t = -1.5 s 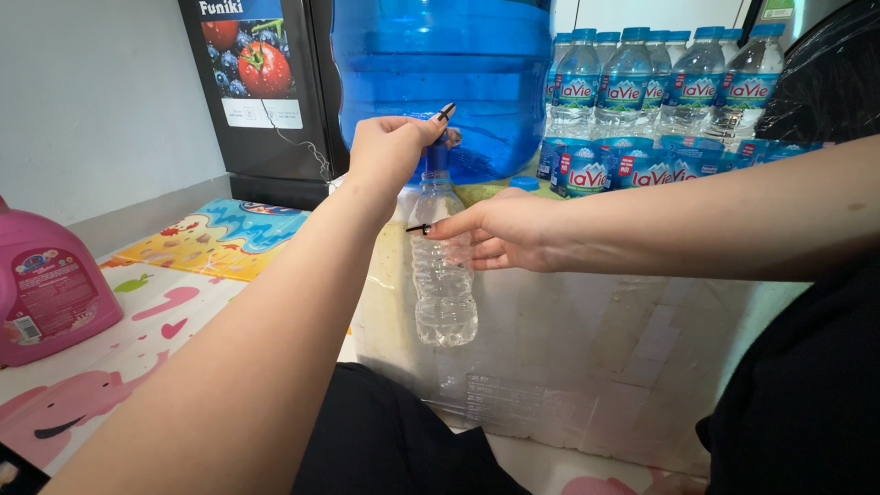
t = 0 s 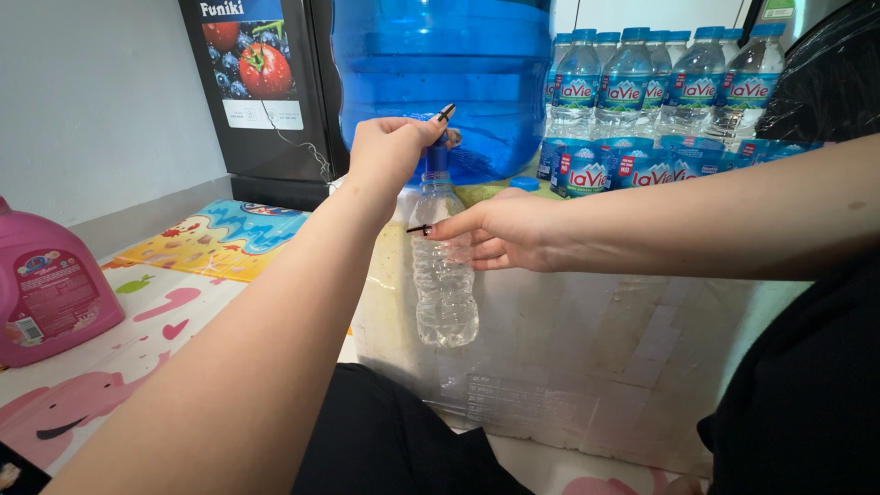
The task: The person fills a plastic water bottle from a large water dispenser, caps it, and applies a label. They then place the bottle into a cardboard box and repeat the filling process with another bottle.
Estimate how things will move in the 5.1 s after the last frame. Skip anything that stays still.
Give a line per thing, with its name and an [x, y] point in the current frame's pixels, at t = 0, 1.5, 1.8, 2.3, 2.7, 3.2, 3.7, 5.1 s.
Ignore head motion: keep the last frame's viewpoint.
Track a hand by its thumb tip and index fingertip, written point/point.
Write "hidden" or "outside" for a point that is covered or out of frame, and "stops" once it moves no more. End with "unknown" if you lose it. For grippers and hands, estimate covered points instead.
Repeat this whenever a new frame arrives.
right hand: [418, 241]/[467, 220] [425, 240]/[458, 226] [426, 240]/[459, 225] [420, 240]/[458, 225] [413, 239]/[461, 223] [418, 240]/[450, 230] stops

